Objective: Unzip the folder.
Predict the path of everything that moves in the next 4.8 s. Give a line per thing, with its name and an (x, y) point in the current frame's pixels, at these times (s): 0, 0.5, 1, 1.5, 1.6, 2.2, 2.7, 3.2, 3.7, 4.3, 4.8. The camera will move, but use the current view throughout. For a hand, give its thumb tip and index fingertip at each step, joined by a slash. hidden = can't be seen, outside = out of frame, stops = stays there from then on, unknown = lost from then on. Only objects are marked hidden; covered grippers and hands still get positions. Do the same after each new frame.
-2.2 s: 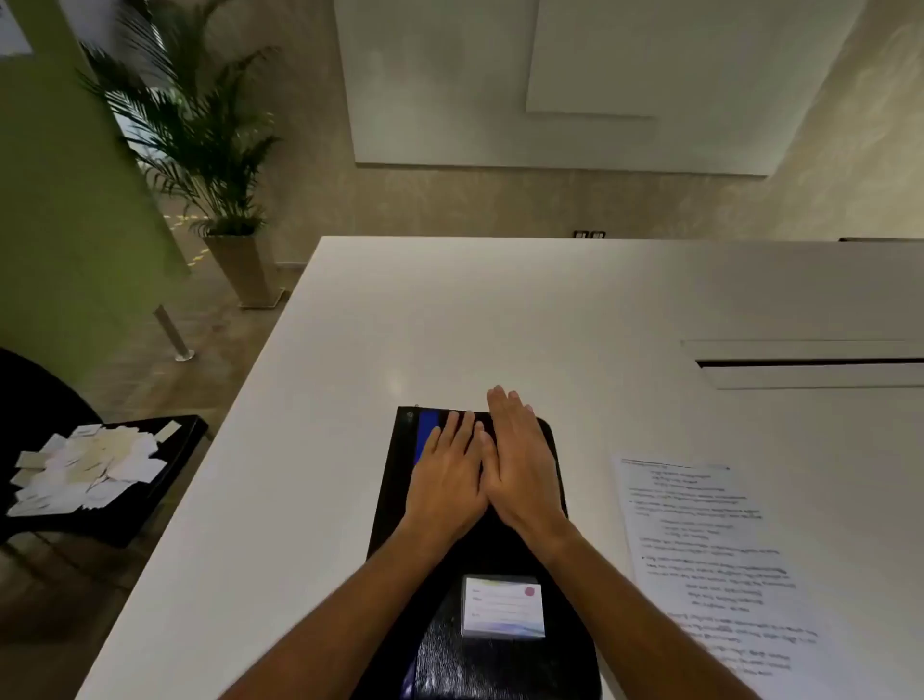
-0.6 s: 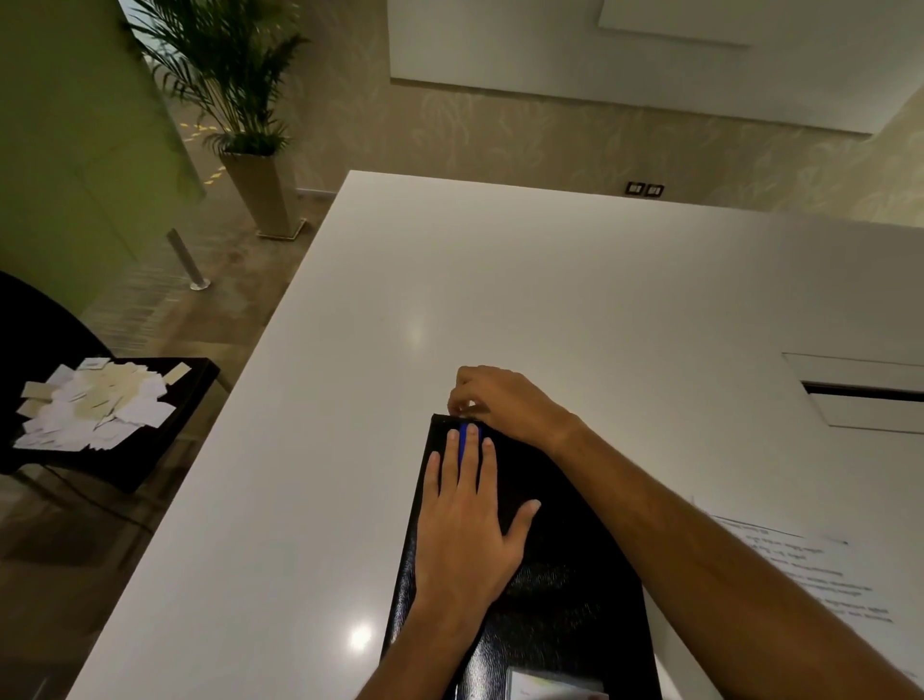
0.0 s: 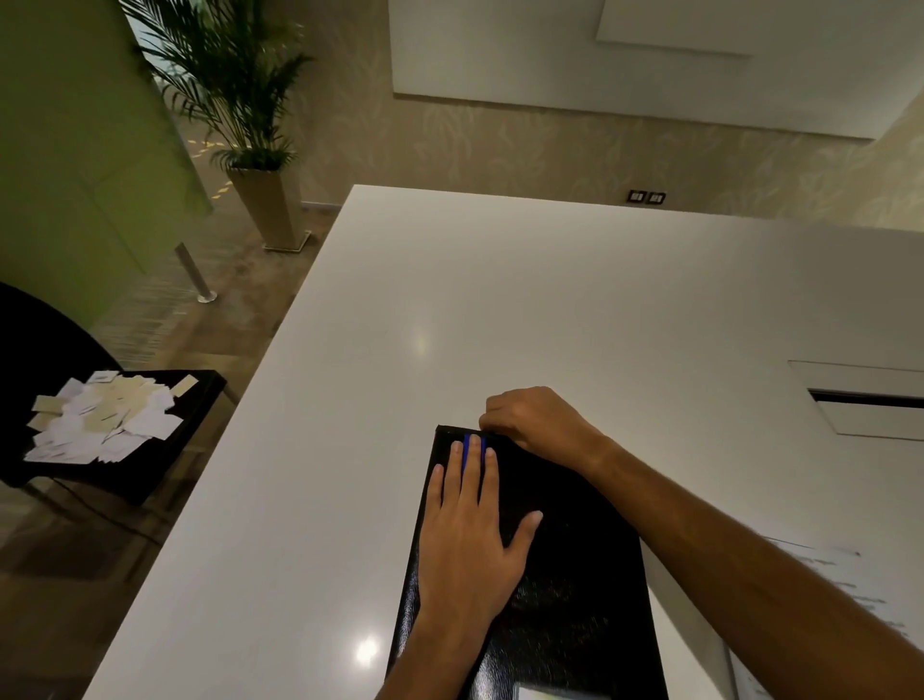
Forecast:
black zippered portfolio folder: (528, 577) (527, 580) (526, 581) (523, 577) (522, 577) (512, 575) (508, 575) (510, 576) (510, 581) (513, 595) (514, 602)
left hand: (533, 505)/(483, 447) (533, 510)/(484, 450) (533, 505)/(486, 449) (532, 509)/(485, 447) (533, 507)/(485, 447) (635, 538)/(620, 480) (629, 534)/(620, 479) (631, 533)/(621, 479) (631, 535)/(618, 481) (658, 591)/(656, 537) outside/(644, 659)
right hand: (493, 423)/(487, 430) (476, 421)/(474, 431) (504, 428)/(498, 435) (575, 439)/(565, 446) (585, 444)/(578, 448) (630, 456)/(626, 463) (646, 490)/(642, 496) (660, 535)/(652, 545) (669, 596)/(658, 601) (679, 686)/(669, 689) outside

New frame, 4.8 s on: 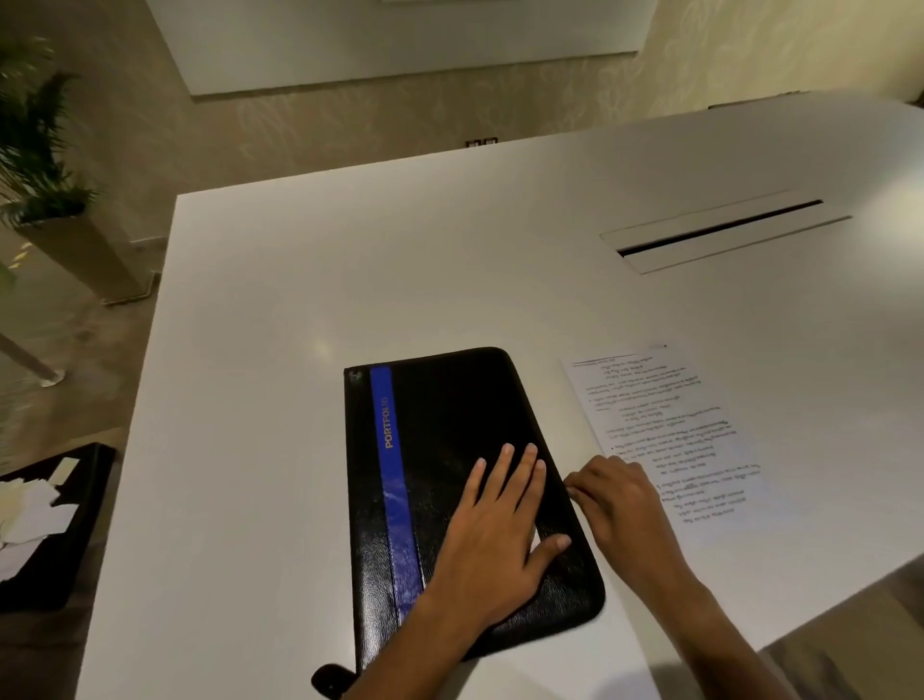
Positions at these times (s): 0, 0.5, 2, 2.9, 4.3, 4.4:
left hand: (564, 530)/(537, 463) (562, 531)/(536, 465) (550, 591)/(536, 525) (471, 560)/(483, 499) (485, 549)/(489, 488) (489, 551)/(489, 489)
right hand: (576, 493)/(567, 491) (601, 550)/(590, 549) (562, 654)/(558, 653) (480, 691)/outside outside outside

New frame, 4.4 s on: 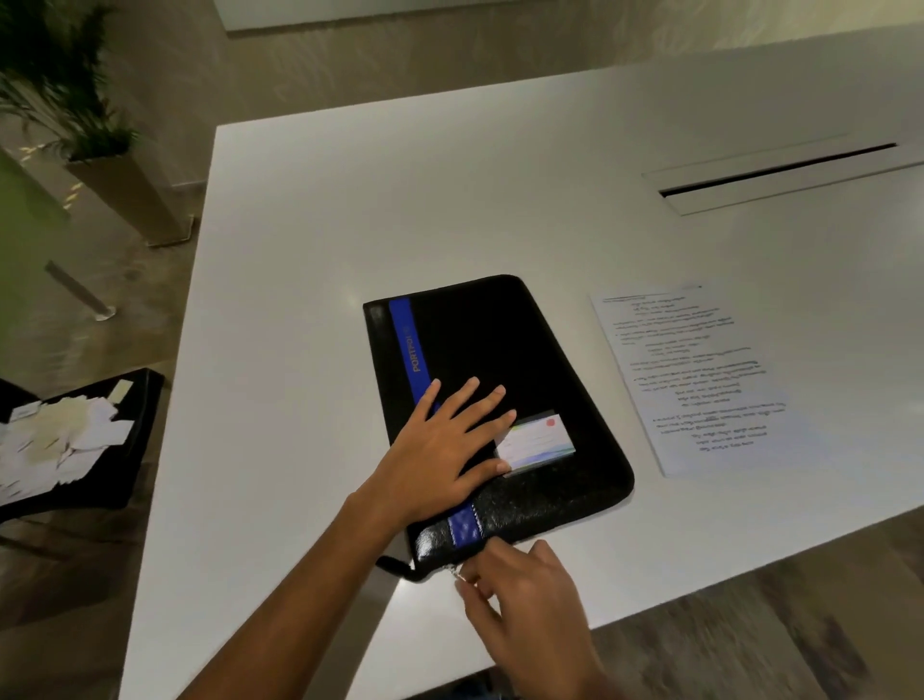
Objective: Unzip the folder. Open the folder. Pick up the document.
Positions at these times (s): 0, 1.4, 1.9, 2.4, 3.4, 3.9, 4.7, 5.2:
black zippered portfolio folder: (485, 411) (482, 400) (379, 432) (376, 436) (371, 424) stops
left hand: (506, 460)/(509, 408) (495, 469)/(481, 426) unknown
right hand: (460, 587)/(470, 594) (611, 450)/(623, 438) (606, 456)/(616, 453) (608, 472)/(601, 462) (655, 418)/(650, 413) (775, 391)/(795, 384) (717, 380)/(771, 353) (720, 374)/(770, 347)

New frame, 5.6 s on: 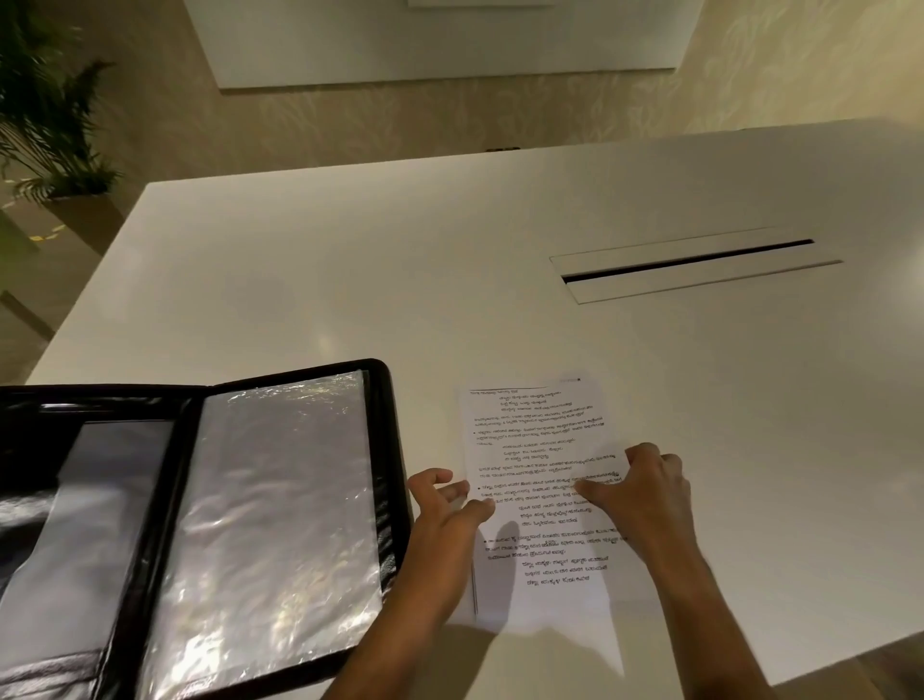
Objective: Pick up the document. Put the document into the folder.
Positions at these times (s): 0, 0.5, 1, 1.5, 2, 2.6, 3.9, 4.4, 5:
printed white paper document: (549, 483) (549, 480) (550, 484) (544, 465) (489, 383) (521, 417) (346, 396) (393, 368) (365, 227)
left hand: (482, 498)/(454, 471) (488, 511)/(463, 485) (474, 511)/(456, 486) (467, 491)/(435, 467) (421, 381)/(427, 356) (456, 420)/(465, 401) (245, 400)/(242, 377) (245, 403)/(244, 404) (230, 398)/(234, 397)
right hand: (577, 485)/(628, 462) (569, 481)/(620, 454) (600, 461)/(624, 450) (603, 442)/(596, 428) (576, 411)/(581, 399) (581, 452)/(597, 416) (399, 416)/(405, 386) (432, 406)/(453, 375) (390, 276)/(406, 257)

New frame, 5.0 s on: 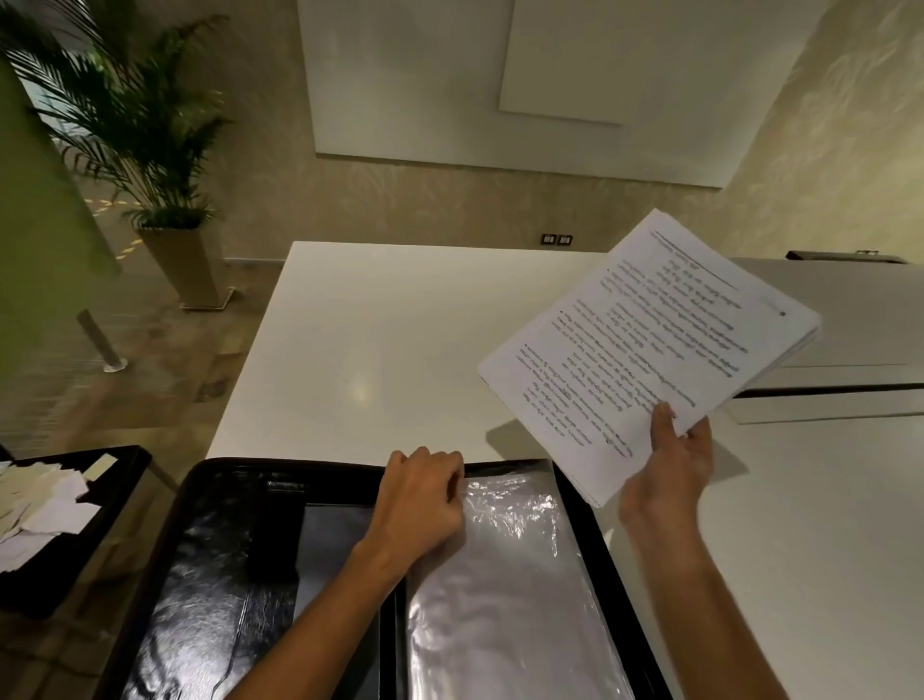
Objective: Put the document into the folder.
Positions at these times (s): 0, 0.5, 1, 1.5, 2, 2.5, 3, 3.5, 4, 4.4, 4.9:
printed white paper document: (642, 354) (561, 335) (522, 358) (508, 381) (495, 386) (485, 390) (468, 415) (474, 424) (482, 432) (489, 466) (484, 501)
left hand: (447, 493)/(453, 493) (515, 492)/(508, 494) (525, 473)/(523, 479) (464, 489)/(454, 490) (444, 492)/(435, 488) (438, 496)/(433, 495) (442, 489)/(428, 482) (507, 495)/(498, 480) (542, 478)/(539, 479) (553, 475)/(547, 464) (464, 480)/(455, 482)
right hand: (664, 404)/(674, 385) (585, 373)/(594, 358) (558, 384)/(561, 367) (550, 401)/(549, 380) (543, 395)/(539, 373) (534, 390)/(528, 369) (517, 408)/(506, 387) (519, 426)/(511, 406) (525, 435)/(516, 406) (534, 458)/(513, 438) (536, 491)/(521, 480)

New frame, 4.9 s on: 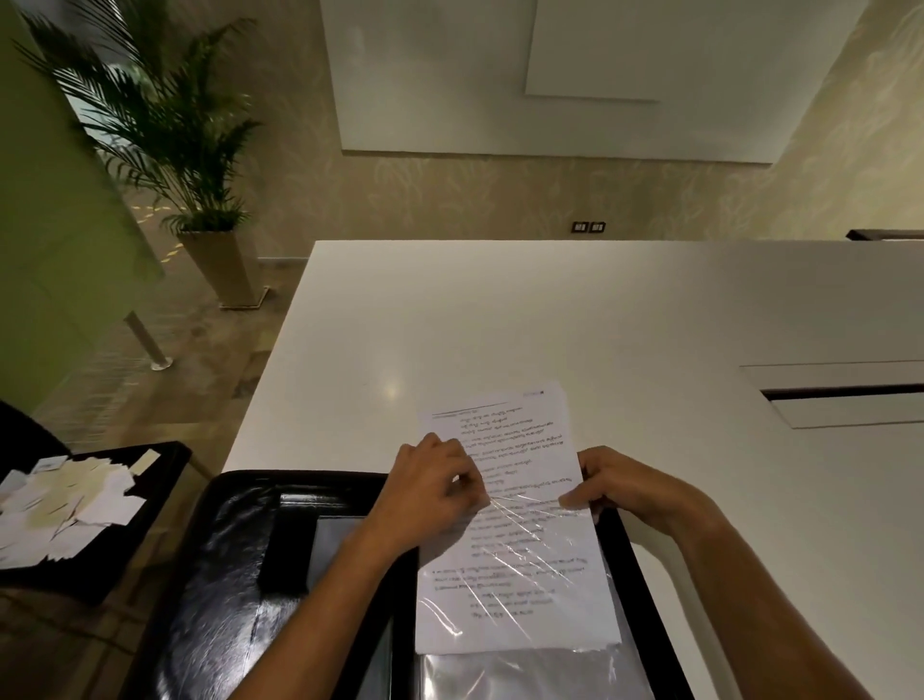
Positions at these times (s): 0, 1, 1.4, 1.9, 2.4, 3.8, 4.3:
printed white paper document: (505, 512) (510, 543) (513, 549) (503, 574) (506, 577) (519, 643) (521, 648)
left hand: (483, 490)/(475, 491) (483, 488)/(476, 488) (477, 491)/(473, 492) (475, 493)/(460, 500) (471, 488)/(456, 495) (483, 474)/(475, 483) (478, 498)/(483, 474)
right hand: (561, 503)/(545, 490) (554, 459)/(561, 456) (555, 453)/(548, 419) (549, 455)/(547, 443) (557, 464)/(533, 441) (540, 501)/(549, 506) (544, 497)/(551, 503)

